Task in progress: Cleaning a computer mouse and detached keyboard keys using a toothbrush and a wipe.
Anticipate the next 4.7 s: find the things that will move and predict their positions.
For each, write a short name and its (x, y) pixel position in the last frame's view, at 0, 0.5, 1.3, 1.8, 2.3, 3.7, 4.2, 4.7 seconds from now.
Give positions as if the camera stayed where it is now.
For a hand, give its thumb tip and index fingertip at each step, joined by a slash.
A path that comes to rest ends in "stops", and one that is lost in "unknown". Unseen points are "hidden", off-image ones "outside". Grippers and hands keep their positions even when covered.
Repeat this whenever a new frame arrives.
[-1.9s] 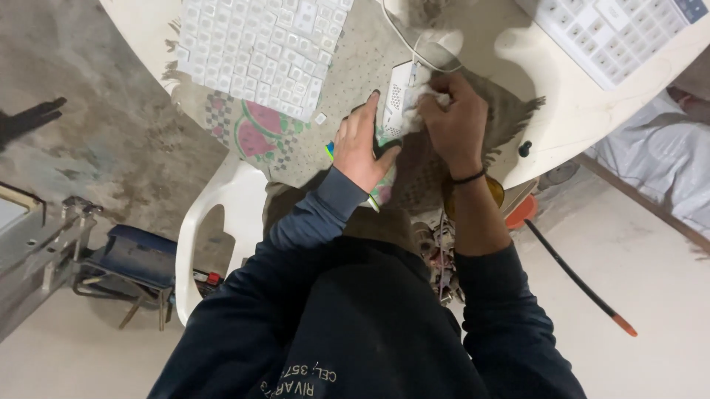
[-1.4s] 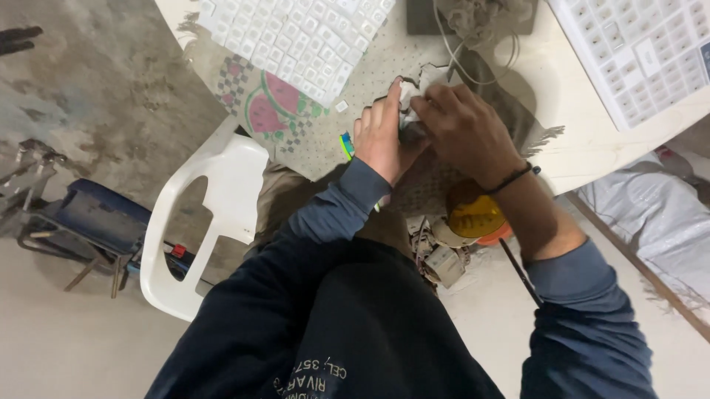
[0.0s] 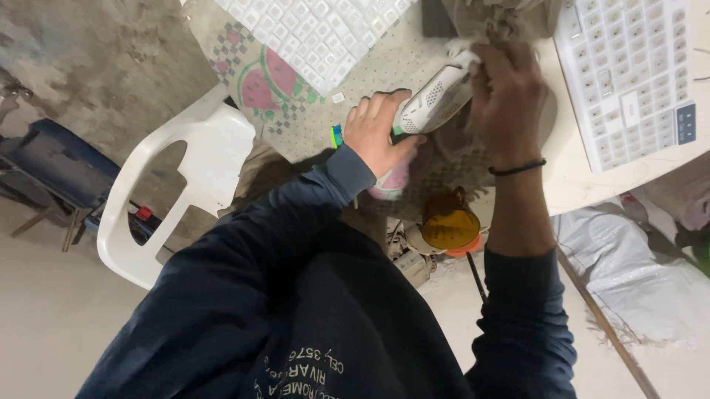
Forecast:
white perforated computer mouse: (433, 100) (461, 86) (511, 142) (510, 154) (487, 138) (465, 102) (457, 107) (437, 117)
crumpled white wipe: (464, 60) (504, 173) (543, 184) (551, 168) (572, 156) (452, 131) (447, 134) (457, 92)
left hand: (418, 143)/(410, 95) (447, 120)/(471, 36) (497, 199)/(523, 142) (491, 191)/(527, 123) (488, 188)/(496, 111) (432, 133)/(445, 102) (429, 144)/(440, 100) (425, 147)/(436, 104)
right hand: (472, 75)/(471, 63) (518, 187)/(514, 175) (538, 200)/(551, 196) (547, 200)/(554, 186) (561, 186)/(569, 168) (451, 142)/(457, 129) (447, 139)/(455, 128) (467, 106)/(467, 85)

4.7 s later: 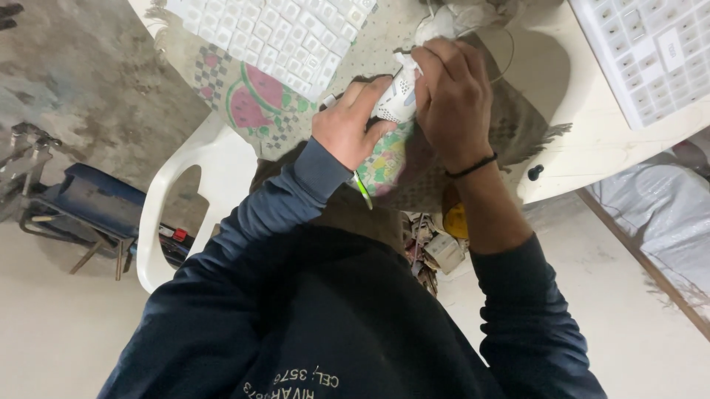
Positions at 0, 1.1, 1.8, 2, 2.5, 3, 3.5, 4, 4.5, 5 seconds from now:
white perforated computer mouse: (399, 93) (441, 68) (447, 65) (436, 64) (436, 59) (438, 56) (439, 57) (441, 65) (451, 63) (460, 57)
crumpled white wipe: (408, 62) (383, 142) (481, 77) (480, 29) (483, 28) (488, 29) (483, 33) (477, 42) (482, 104) (478, 93)
left hand: (391, 128)/(389, 81) (367, 110)/(375, 98) (429, 124)/(427, 68) (423, 106)/(423, 52) (418, 103)/(421, 47) (416, 100)/(420, 44) (413, 100)/(420, 43) (411, 101)/(420, 48) (414, 100)/(425, 47) (421, 98)/(429, 47)
right hand: (424, 75)/(417, 52) (441, 124)/(456, 103) (471, 85)/(490, 65) (468, 59)/(472, 32) (467, 62)/(469, 34) (474, 77)/(464, 47) (473, 83)/(462, 54) (466, 85)/(461, 58) (492, 109)/(490, 66) (481, 105)/(500, 48)

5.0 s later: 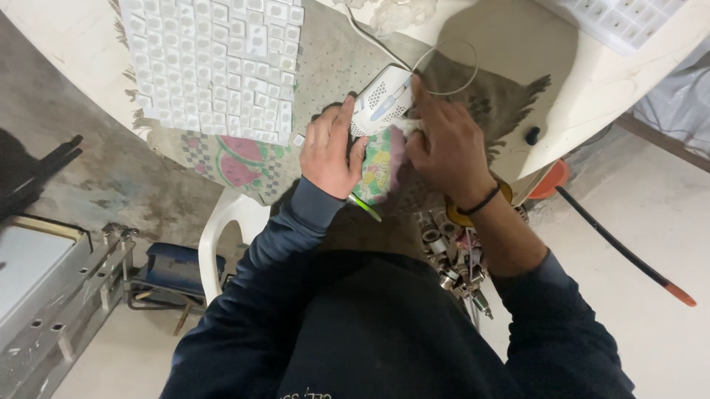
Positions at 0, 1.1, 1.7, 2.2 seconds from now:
white perforated computer mouse: (382, 100) (386, 107) (382, 112) (400, 117)
crumpled white wipe: (407, 126) (387, 123) (403, 102) (366, 214)
left hand: (363, 140)/(349, 100) (368, 145)/(354, 106) (366, 148)/(354, 108) (343, 203)/(374, 175)
right hand: (417, 135)/(412, 84) (401, 133)/(395, 113) (407, 123)/(398, 108) (373, 220)/(377, 211)

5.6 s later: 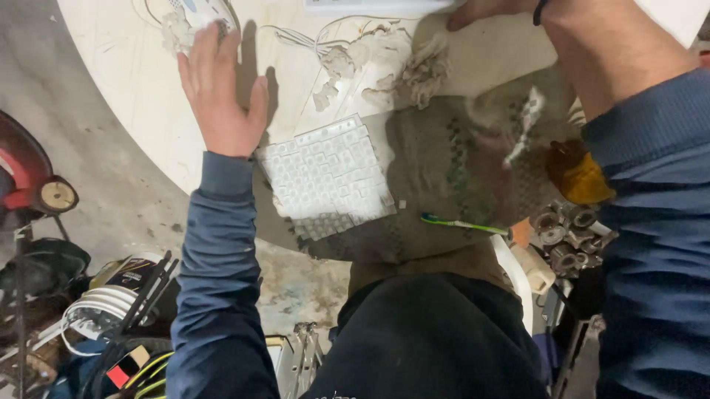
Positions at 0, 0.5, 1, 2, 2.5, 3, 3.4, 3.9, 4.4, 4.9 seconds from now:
green toothbrush: (461, 224) (461, 224) (461, 224) (560, 197) (543, 203) (373, 159) (240, 66) (264, 80) stops
amber glass cup: (579, 174) (579, 174) (579, 174) outside hidden hidden hidden hidden hidden hidden
bunch of used beige tissues: (419, 69) (419, 69) (419, 69) (419, 69) (419, 69) (419, 69) (419, 69) (413, 60) (472, 49) outside
crumpled beige tissue scraps: (346, 58) (346, 58) (346, 58) (346, 58) (346, 58) (346, 58) (346, 58) (378, 54) (368, 64) (358, 97)
left hand: (260, 82)/(237, 40) (324, 188)/(307, 166) (468, 221)/(463, 197) (500, 207)/(508, 192) (499, 208)/(501, 199) (350, 165)/(345, 152) (235, 83)/(226, 69) (372, 77)/(367, 42) (363, 67)/(374, 49) (412, 57)/(423, 41)

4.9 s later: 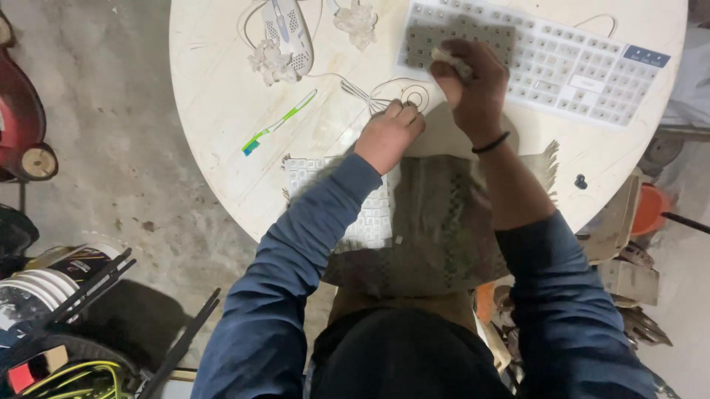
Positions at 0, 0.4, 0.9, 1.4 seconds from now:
bunch of used beige tissues: (450, 61) (373, 23) (358, 159) (319, 173)
crumpled beige tissue scraps: (357, 152) (346, 172) (349, 168) (323, 181)
crumpled beige tissue: (356, 22) (342, 15) (360, 147) (361, 200)
left hand: (406, 135)/(417, 126) (338, 173)/(337, 156) (337, 150)/(362, 134) (330, 177)/(339, 178)
right hand: (435, 67)/(446, 52) (354, 39)/(357, 6) (352, 150)/(357, 136) (398, 88)/(404, 60)

